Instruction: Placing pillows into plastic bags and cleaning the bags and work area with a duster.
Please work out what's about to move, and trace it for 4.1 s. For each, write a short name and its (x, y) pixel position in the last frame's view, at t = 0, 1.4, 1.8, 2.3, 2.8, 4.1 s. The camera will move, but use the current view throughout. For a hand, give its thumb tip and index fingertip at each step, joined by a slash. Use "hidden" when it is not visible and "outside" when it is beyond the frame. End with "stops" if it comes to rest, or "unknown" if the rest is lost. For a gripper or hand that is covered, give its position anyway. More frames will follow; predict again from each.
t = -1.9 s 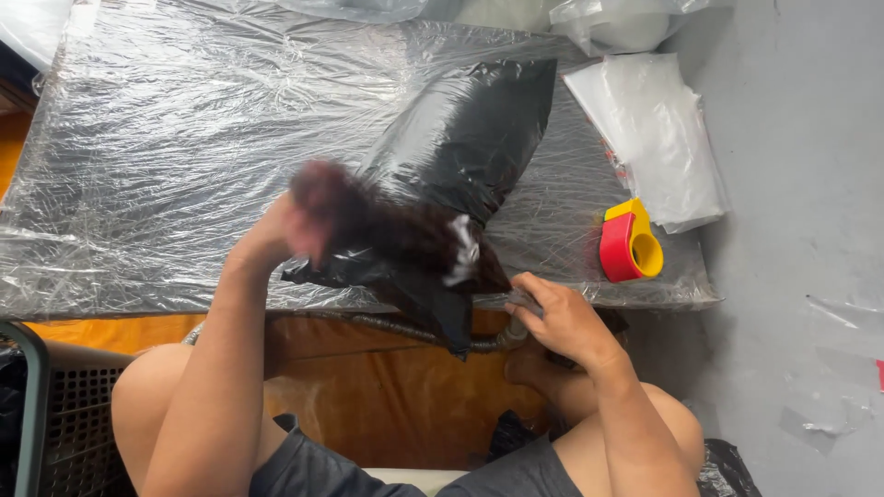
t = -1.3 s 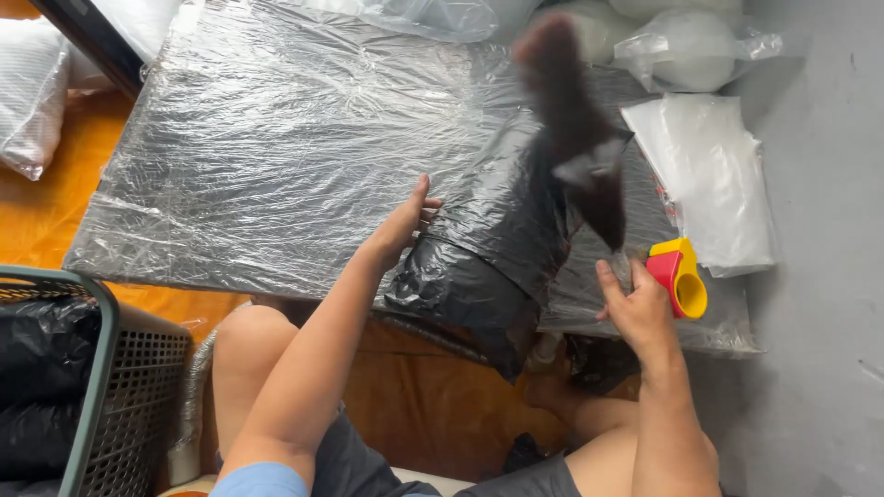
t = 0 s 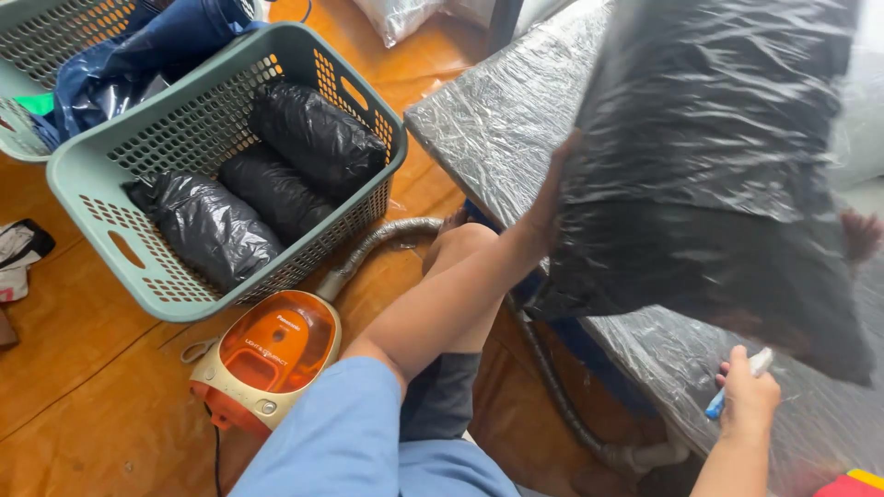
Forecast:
pillow wrapped in black plastic: (711, 173) (274, 154) (281, 152) (281, 152) (281, 152) hidden
feather duster: (808, 297) (786, 362) (784, 360) (791, 366) (832, 382) (827, 419)
left hand: (592, 152)/(614, 135) (306, 178)/(247, 168) (340, 141)/(333, 137) (589, 211)/(585, 203) (605, 245)/(597, 222) (820, 271)/(807, 276)
right hand: (745, 360)/(735, 363) (737, 401)/(750, 399) (728, 403)/(745, 397) (725, 415)/(762, 413) (744, 422)/(792, 418) (768, 482)/(790, 483)

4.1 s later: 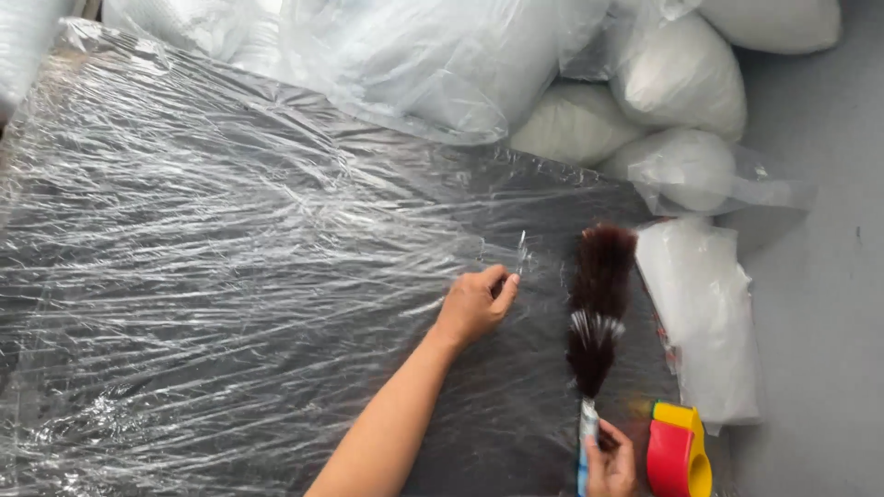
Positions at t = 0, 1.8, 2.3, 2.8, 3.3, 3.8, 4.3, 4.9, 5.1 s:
feather duster: (595, 338) (598, 318) stops
white pillow in clear plastic bag: (601, 34) (601, 34) (601, 34) (578, 109) (546, 215) (387, 255) (416, 273) (444, 381) (431, 398)
left hand: (513, 285)/(507, 292) (506, 262)/(504, 268) (506, 260)/(504, 265) (504, 251)/(506, 255) (423, 248)/(470, 234) (483, 284)/(486, 266) (282, 352)/(294, 322) outside outside

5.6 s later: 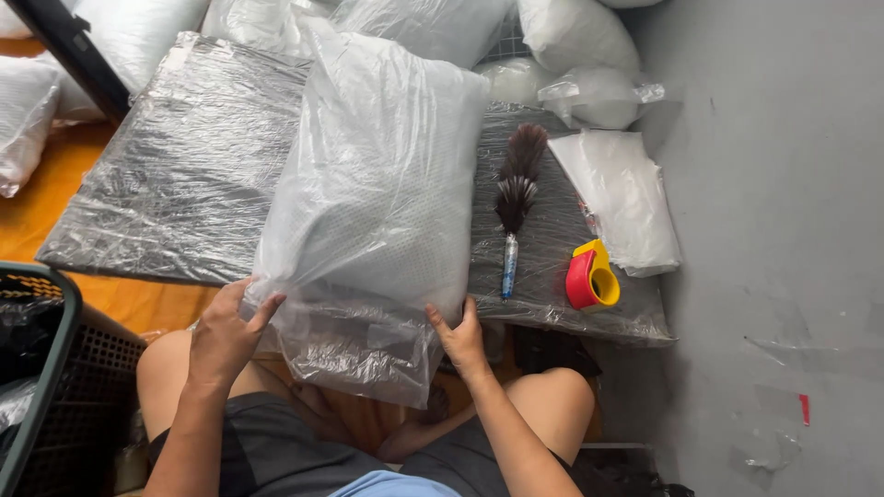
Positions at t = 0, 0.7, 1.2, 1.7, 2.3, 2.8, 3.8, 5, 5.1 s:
white pillow in clear plastic bag: (376, 200) (370, 215) (357, 227) (372, 237) (372, 237) (372, 237) (372, 237) (372, 237) (387, 254)
empty black plastic bag: (555, 352) (555, 352) (555, 352) (555, 352) (555, 352) (579, 410) outside outside outside
left hand: (280, 300)/(256, 284) (317, 333)/(284, 281) (324, 345)/(297, 281) (328, 344)/(305, 276) (355, 326)/(341, 266) (344, 334)/(335, 274) (325, 340)/(302, 283) (305, 276)/(262, 248) (318, 285)/(277, 265)
right hand: (420, 303)/(448, 294) (424, 328)/(453, 306) (418, 354)/(445, 326) (563, 363)/(566, 349) (561, 370)/(557, 370) (551, 376)/(558, 370) outside (451, 359)/(482, 342) (446, 355)/(477, 343)

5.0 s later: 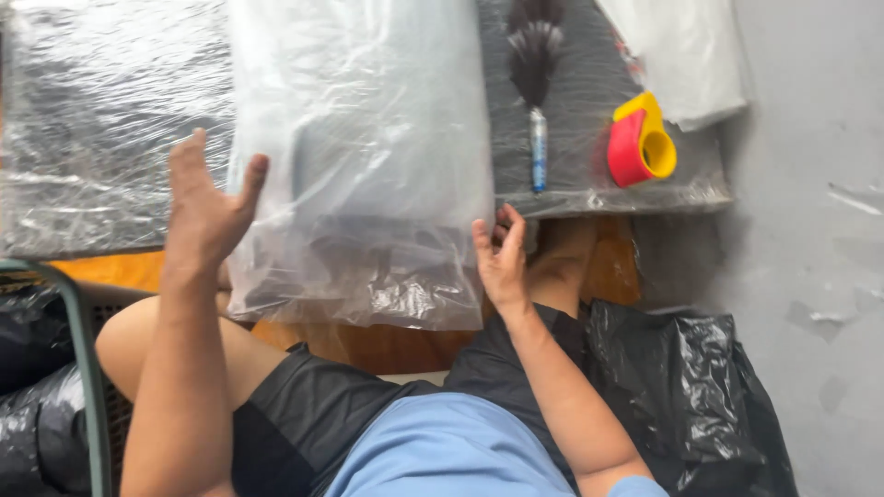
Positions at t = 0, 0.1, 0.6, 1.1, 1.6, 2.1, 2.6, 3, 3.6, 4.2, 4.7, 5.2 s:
feather duster: (535, 62) (535, 62) (535, 62) (535, 43) (483, 2) (400, 93) (346, 117) outside outside outside (377, 248) (403, 176)
white pillow in clear plastic bag: (359, 124) (368, 121) (356, 116) (356, 116) (333, 105) (345, 103) (266, 105) (280, 85) (294, 77) (272, 77) (276, 107) (280, 115)
left hand: (269, 165)/(204, 140) (290, 174)/(237, 158) (280, 199)/(236, 183) (316, 279)/(339, 292) (305, 270)/(313, 284) (197, 311)/(220, 297) outside (370, 200)/(251, 130) (341, 213)/(250, 136) (173, 189)/(113, 125) (267, 112)/(192, 54) (271, 98)/(211, 56)
right hand: (469, 231)/(501, 206) (463, 228)/(496, 208) (528, 195)/(537, 182) (549, 146)/(563, 139) (554, 123)/(552, 122) (520, 210)/(511, 172) (462, 240)/(453, 196) (531, 112)/(535, 82) (534, 70)/(545, 76) (508, 99)/(516, 111) (481, 278)/(496, 271) (503, 224)/(511, 224)

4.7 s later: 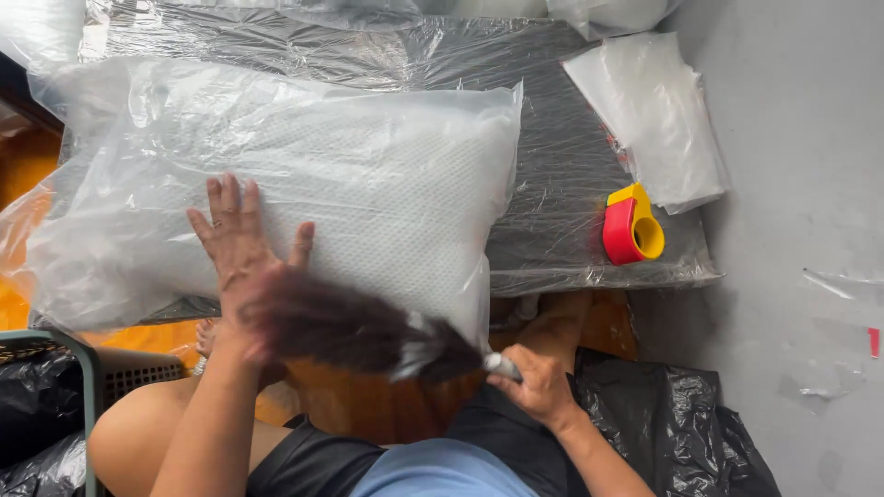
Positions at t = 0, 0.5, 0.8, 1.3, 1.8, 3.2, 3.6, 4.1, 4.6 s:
feather duster: (394, 342) (419, 271) (474, 191) (581, 168) (564, 180) stops
white pillow in clear plastic bag: (304, 200) (306, 203) (306, 203) (306, 203) (306, 203) (302, 198) (300, 203) (300, 217) (291, 236)
left hand: (302, 226)/(242, 180) (306, 211)/(256, 175) (311, 214)/(252, 173) (311, 211)/(254, 175) (312, 215)/(263, 173) (459, 159)/(445, 171) (464, 165)/(450, 174) (463, 155)/(446, 164) (446, 157)/(426, 174)
right hand: (492, 372)/(506, 361) (513, 319)/(520, 315) (540, 299)/(539, 305) (570, 259)/(572, 261) (503, 214)/(518, 204) (491, 181)/(497, 195) (467, 191)/(492, 195) (472, 179)/(477, 173) (477, 175)/(477, 175)

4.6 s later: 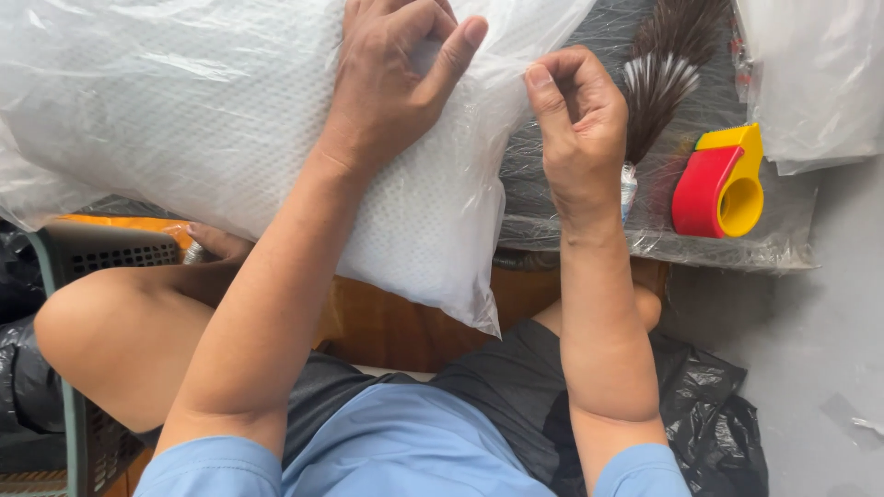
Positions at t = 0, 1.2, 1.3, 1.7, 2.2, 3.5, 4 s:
white pillow in clear plastic bag: (262, 110) (273, 147) (273, 145) (274, 146) (269, 138) (253, 89) (252, 88)
left hand: (483, 37)/(444, 61) (457, 43)/(441, 65) (457, 43)/(438, 63) (455, 46)/(438, 50) (457, 54)/(439, 51) (507, 74)/(490, 80) (489, 60)/(472, 58)
right hand: (531, 80)/(530, 81) (514, 71)/(514, 62) (514, 71)/(514, 60) (511, 77)/(517, 58) (484, 89)/(508, 63) (504, 91)/(531, 72) (535, 82)/(545, 82)

